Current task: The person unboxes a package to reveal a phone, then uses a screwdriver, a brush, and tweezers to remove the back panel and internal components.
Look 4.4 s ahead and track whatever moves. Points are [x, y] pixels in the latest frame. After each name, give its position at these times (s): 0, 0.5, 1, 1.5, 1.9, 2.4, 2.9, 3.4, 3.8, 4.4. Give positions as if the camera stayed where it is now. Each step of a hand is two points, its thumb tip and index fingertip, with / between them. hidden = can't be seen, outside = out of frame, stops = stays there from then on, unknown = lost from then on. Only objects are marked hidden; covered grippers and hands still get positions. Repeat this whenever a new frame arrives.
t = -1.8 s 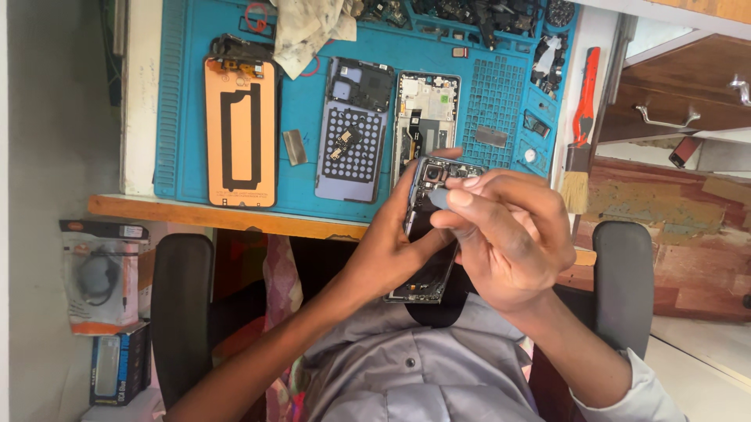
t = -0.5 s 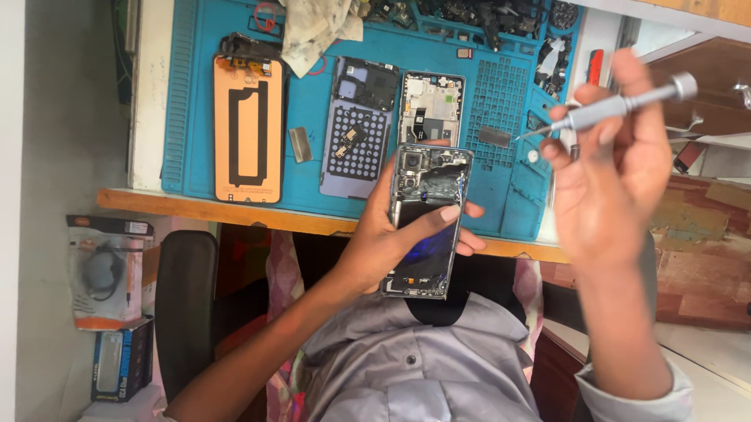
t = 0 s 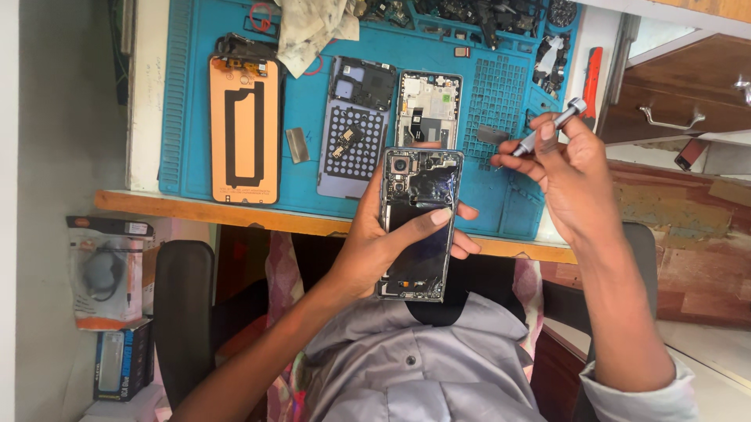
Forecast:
silver precision screwdriver: [543, 131] [548, 128] [564, 131] [478, 202] [547, 157] [548, 130] [537, 106] [519, 99] stops
board cover with black film: [421, 215] [421, 214] [418, 213] [426, 219] [500, 139] [478, 92] [443, 126] [408, 108] [408, 103] [417, 109]
left hand: [442, 212]/[435, 148] [442, 212]/[434, 149] [395, 215]/[425, 140] [362, 166]/[425, 152] [371, 164]/[444, 156] [420, 185]/[449, 166] [429, 198]/[454, 174] [386, 172]/[445, 177] [383, 180]/[423, 165] [373, 175]/[443, 187]
right hand: [545, 119]/[530, 128] [547, 117]/[538, 124] [525, 152]/[537, 134] [440, 244]/[435, 181] [493, 170]/[500, 162] [551, 128]/[526, 109] [530, 117]/[536, 87] [477, 174]/[485, 162] [435, 200]/[441, 181] [443, 203]/[442, 185]

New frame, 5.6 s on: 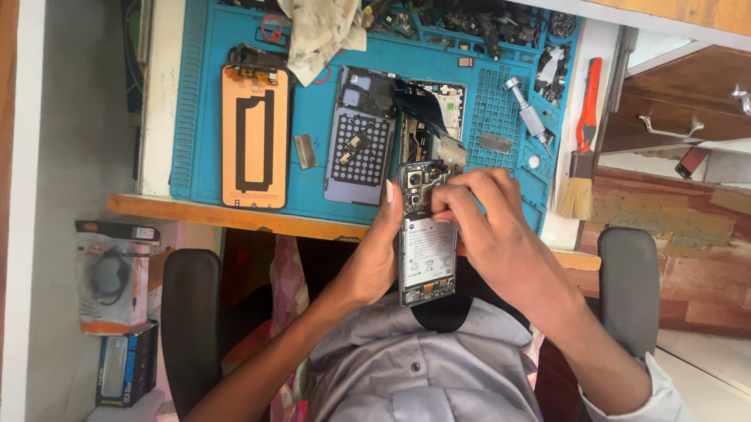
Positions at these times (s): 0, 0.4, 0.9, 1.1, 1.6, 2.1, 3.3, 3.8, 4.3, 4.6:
board cover with black film: [429, 120] [441, 131] [479, 179] [459, 209] [434, 235] [424, 233] [421, 188] [397, 132] stops
metal tweezers: hidden hidden hidden hidden hidden hidden [538, 186] [518, 209] [524, 215] [500, 217]
red-handled brush: [584, 137] [584, 137] [584, 137] [584, 137] [591, 126] [576, 157] [559, 162] stops
left hand: [386, 187]/[441, 188] [387, 182]/[458, 190] [398, 187]/[458, 196] [402, 188]/[463, 208] [435, 222]/[454, 181] [430, 215]/[443, 179] [407, 198]/[432, 156] [395, 181]/[435, 163] [422, 211]/[434, 169] [419, 214]/[430, 165]
right hand: [455, 226]/[442, 203] [483, 180]/[489, 144] [574, 256]/[526, 232] [556, 297]/[519, 247] [577, 146]/[575, 140] [545, 190]/[560, 181] [506, 198]/[508, 178] [466, 213]/[468, 194] [483, 204]/[477, 183] [443, 244]/[442, 204]

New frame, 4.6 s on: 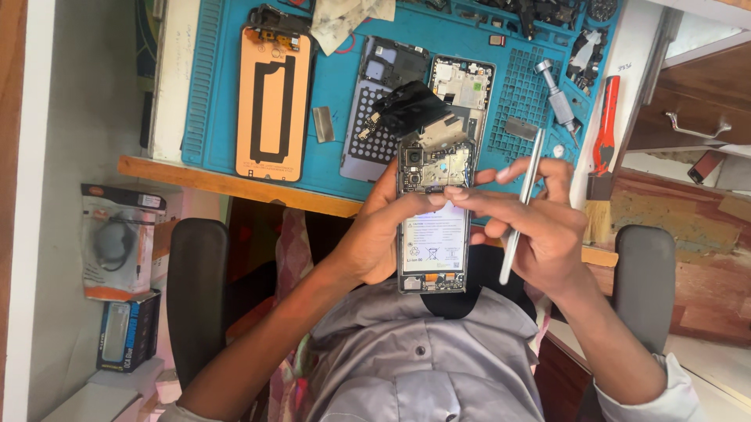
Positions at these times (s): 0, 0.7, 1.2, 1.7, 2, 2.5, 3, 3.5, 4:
board cover with black film: [417, 114] [416, 114] [407, 119] [420, 129] [416, 124] [409, 123] [415, 124] [418, 131] [409, 136]
metal tweezers: [522, 206] [544, 223] [504, 230] [519, 234] [497, 242] [465, 241] [505, 227] [521, 224] [514, 231]
left hand: [436, 199]/[450, 148] [438, 216]/[443, 133] [409, 200]/[440, 128] [401, 174]/[451, 136] [381, 162]/[444, 131] [367, 149]/[441, 124] [376, 155]/[447, 131] [394, 178]/[438, 130] [399, 186]/[432, 129]
right hand: [459, 231]/[462, 189] [524, 205]/[515, 180] [481, 214]/[483, 196] [482, 219]/[487, 198] [466, 221]/[463, 198] [439, 232]/[441, 205] [466, 223]/[483, 199] [472, 223]/[478, 202] [466, 225]/[474, 206]

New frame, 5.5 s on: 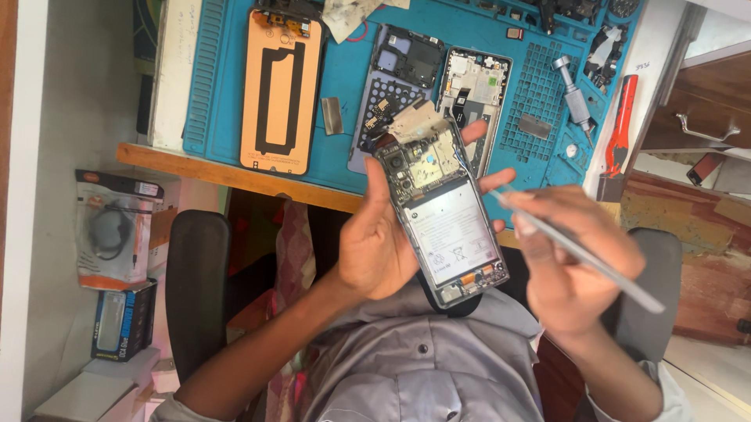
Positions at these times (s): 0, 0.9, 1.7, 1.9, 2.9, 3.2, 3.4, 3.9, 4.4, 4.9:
opened smartphone: [441, 216] [430, 215] [448, 226] [451, 226] [444, 231] [445, 228] [445, 227] [442, 222] [442, 252] [442, 248]
board cover with black film: [408, 124] [415, 123] [432, 135] [436, 136] [423, 143] [423, 139] [421, 138] [427, 118] [452, 133] [442, 135]
metal tweezers: [577, 251] [526, 218] [468, 233] [469, 233] [463, 237] [462, 236] [461, 234] [522, 187] [551, 200] [539, 197]
left hand: [366, 156]/[448, 115] [370, 155]/[451, 125] [400, 178]/[461, 139] [409, 186]/[462, 149] [390, 181]/[452, 143] [392, 182]/[446, 147] [395, 178]/[444, 139] [390, 147]/[472, 136] [438, 167]/[461, 171] [435, 165]/[447, 138]
right hand: [518, 223]/[519, 199] [537, 197]/[515, 181] [467, 246]/[468, 225] [468, 248]/[469, 226] [457, 243]/[464, 216] [458, 240]/[467, 217] [455, 238]/[462, 211] [513, 195]/[524, 180] [513, 200]/[516, 189] [505, 208]/[504, 194]

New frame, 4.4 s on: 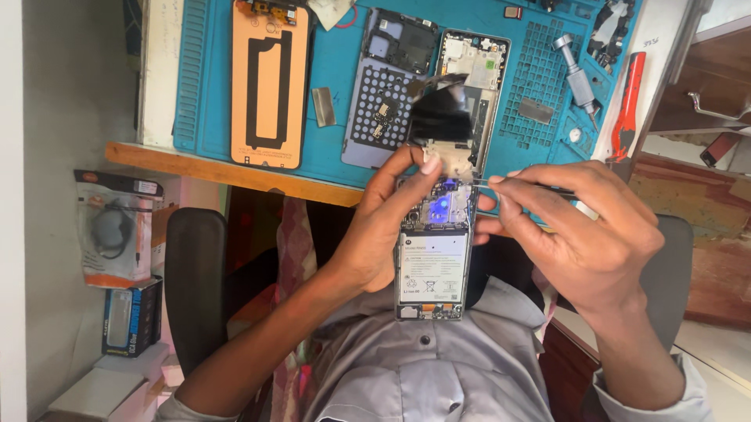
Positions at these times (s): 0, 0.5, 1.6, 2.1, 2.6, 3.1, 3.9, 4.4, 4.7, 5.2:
opened smartphone: [435, 246] [435, 242] [424, 260] [421, 255] [419, 253] [423, 251] [421, 250] [420, 251] [422, 250] [423, 264]
board cover with black film: [442, 123] [432, 125] [455, 133] [450, 132] [442, 128] [451, 133] [460, 142] [471, 148] [472, 148] [498, 165]
metal tweezers: [546, 190] [532, 187] [559, 182] [558, 169] [540, 196] [557, 212] [567, 199] [555, 201] stops
left hand: [428, 159]/[453, 163] [424, 157]/[438, 129] [451, 176]/[456, 170] [437, 168]/[452, 163] [419, 157]/[442, 152] [429, 160]/[460, 156] [425, 161]/[458, 153] [419, 161]/[450, 147] [425, 164]/[450, 146] [447, 179]/[472, 171]
right hand: [506, 191]/[508, 179] [498, 200]/[496, 185] [521, 232]/[489, 212] [528, 211]/[497, 197] [497, 213]/[492, 197] [500, 226]/[488, 213] [500, 228]/[496, 212] [492, 224]/[483, 215] [487, 228]/[481, 218] [510, 245]/[496, 222]

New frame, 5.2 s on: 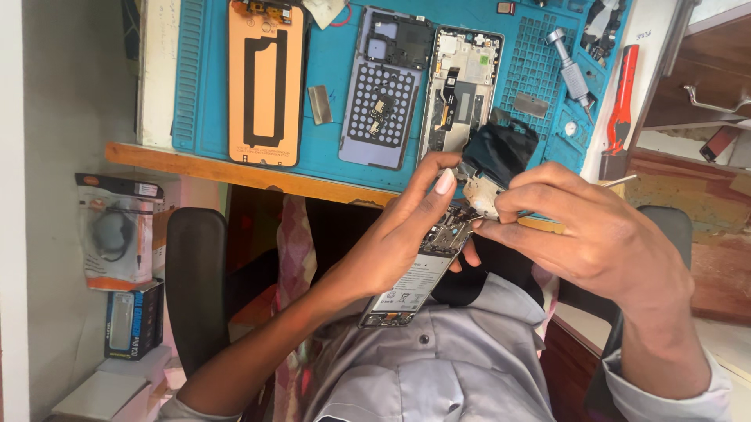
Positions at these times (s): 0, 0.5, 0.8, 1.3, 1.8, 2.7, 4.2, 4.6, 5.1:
opened smartphone: [422, 261] [422, 267] [419, 254] [419, 256] [421, 248] [415, 231] [418, 234] [423, 236] [427, 239]
board cover with black film: [496, 162] [497, 173] [489, 169] [489, 165] [468, 141] [445, 126] [451, 129] [454, 126] [403, 118]
metal tweezers: [557, 199] [551, 215] [592, 192] [512, 231] [513, 236] [494, 220] [436, 227] [436, 228] [443, 228]
left hand: [445, 176]/[471, 168] [441, 174]/[477, 176] [418, 154]/[466, 171] [410, 151]/[463, 164] [389, 148]/[447, 146] [352, 143]/[413, 127] [359, 155]/[416, 135] [369, 163]/[421, 144] [420, 240]/[411, 124]
right hand: [509, 241]/[495, 219] [510, 245]/[488, 225] [518, 223]/[510, 209] [465, 256]/[454, 242] [439, 240]/[457, 203] [464, 235]/[457, 181] [435, 238]/[438, 220] [435, 240]/[437, 223] [446, 241]/[442, 218]

